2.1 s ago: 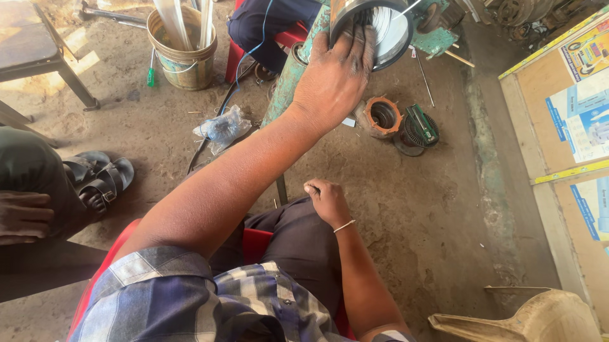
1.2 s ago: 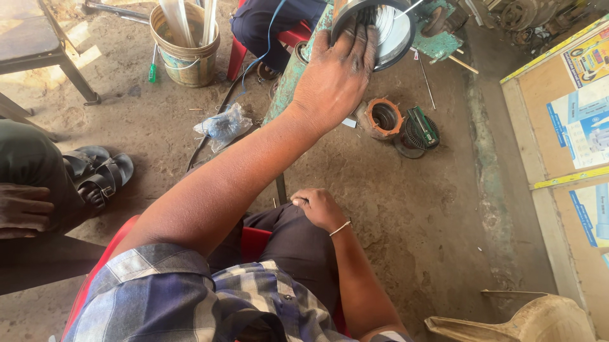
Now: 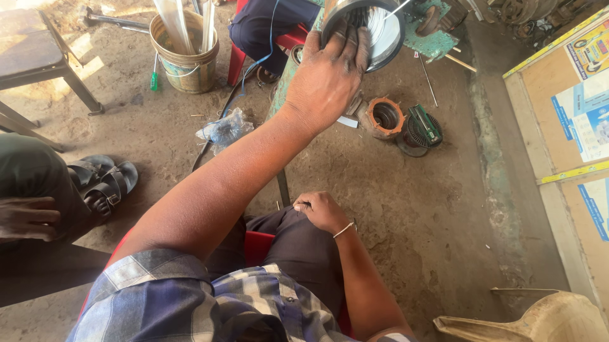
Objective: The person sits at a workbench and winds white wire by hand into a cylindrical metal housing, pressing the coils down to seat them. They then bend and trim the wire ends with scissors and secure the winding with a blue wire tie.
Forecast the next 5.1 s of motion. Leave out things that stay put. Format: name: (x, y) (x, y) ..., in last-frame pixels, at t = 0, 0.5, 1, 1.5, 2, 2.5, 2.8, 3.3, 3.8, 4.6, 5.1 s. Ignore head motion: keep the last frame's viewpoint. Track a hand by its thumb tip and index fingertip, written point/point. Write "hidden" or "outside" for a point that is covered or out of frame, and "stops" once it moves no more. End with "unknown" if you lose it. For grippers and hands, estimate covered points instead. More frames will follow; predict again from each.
left hand: (349, 70)/(359, 24) (348, 67)/(355, 21) (346, 66)/(355, 20) (348, 75)/(357, 27) (349, 77)/(360, 30) (353, 83)/(362, 36) (352, 82)/(361, 36) (349, 77)/(358, 30) (346, 74)/(355, 29) stops

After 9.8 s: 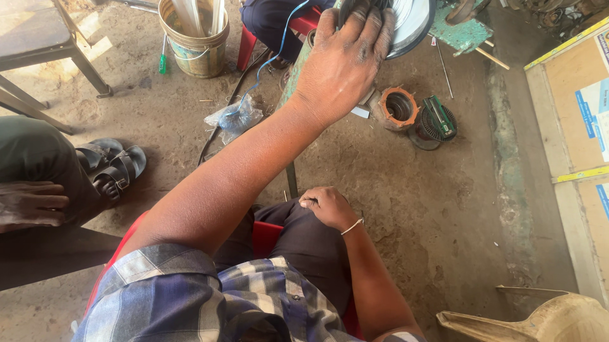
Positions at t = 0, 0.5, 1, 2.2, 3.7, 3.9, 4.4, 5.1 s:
left hand: (370, 55)/(386, 4) (372, 55)/(387, 6) (371, 58)/(387, 11) (366, 69)/(382, 19) (371, 67)/(385, 24) (371, 66)/(387, 24) (371, 62)/(387, 19) (376, 62)/(391, 17)
right hand: (303, 202)/(303, 200) (303, 201)/(304, 200) (308, 199)/(308, 199) (316, 195)/(314, 194) (315, 192)/(309, 186) (319, 187)/(314, 182) (317, 187)/(314, 183) (320, 184)/(319, 180)

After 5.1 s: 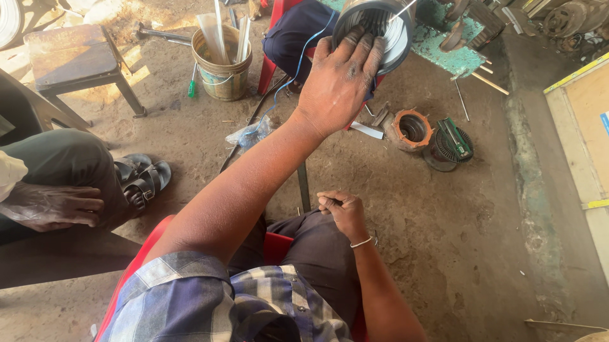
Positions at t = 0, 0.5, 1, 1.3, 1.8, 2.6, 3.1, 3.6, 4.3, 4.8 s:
left hand: (366, 76)/(377, 34) (367, 73)/(377, 30) (367, 73)/(378, 29) (365, 70)/(375, 28) (368, 67)/(380, 23) (367, 64)/(378, 20) (366, 65)/(377, 22) (369, 65)/(378, 22) (374, 65)/(382, 25) (377, 66)/(381, 25)
right hand: (321, 198)/(320, 195) (328, 191)/(326, 187) (336, 187)/(331, 185) (337, 188)/(334, 184) (335, 185)/(332, 181) stops

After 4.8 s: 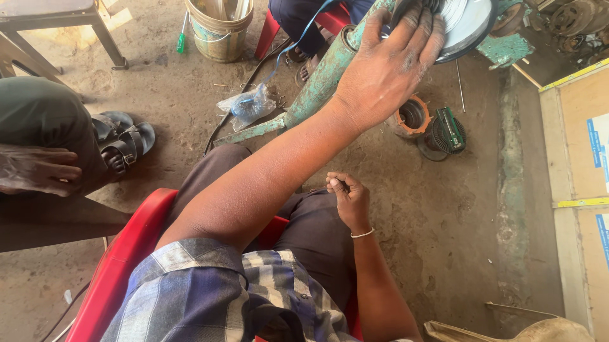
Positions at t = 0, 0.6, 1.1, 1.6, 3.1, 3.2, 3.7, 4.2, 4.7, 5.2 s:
short white wire piece: hidden (578, 20) (578, 20) (445, 96) (411, 161) (417, 163) (384, 141) (383, 158) (386, 158) (382, 169)
small copper wire scrap: hidden hidden (409, 139) (342, 110) hidden hidden hidden hidden hidden hidden
left hand: (417, 59)/(435, 12) (423, 152)/(461, 106) (390, 154)/(394, 145) (334, 127)/(334, 126) (370, 177)/(358, 181) (371, 178)/(362, 179) (332, 160)/(338, 157) (340, 171)/(340, 168) (335, 172)/(336, 168) (327, 175)/(339, 166)
right hand: (333, 178)/(330, 175) (446, 161)/(441, 154) (515, 116)/(511, 103) (447, 117)/(432, 113) (426, 168)/(420, 161) (446, 171)/(444, 165) (407, 173)/(411, 153) (398, 168)/(393, 161) (458, 167)/(449, 161) (386, 179)/(378, 172)

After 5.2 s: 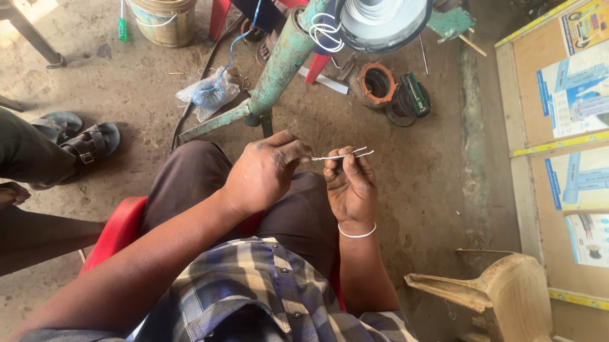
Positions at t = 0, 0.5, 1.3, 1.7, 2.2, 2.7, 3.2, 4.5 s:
short white wire piece: (343, 156) (334, 153) (318, 145) (327, 164) (325, 166) (325, 165) (325, 167) (324, 176)
left hand: (298, 162)/(308, 153) (305, 156)/(306, 151) (281, 155)/(285, 144) (236, 59)/(241, 57) outside outside outside (316, 135)/(316, 144)
right hand: (355, 157)/(347, 151) (365, 154)/(357, 149) (327, 145)/(316, 139) (334, 162)/(327, 161) (330, 163)/(324, 163) (331, 163)/(325, 163) (332, 166)/(326, 165) (327, 182)/(339, 167)

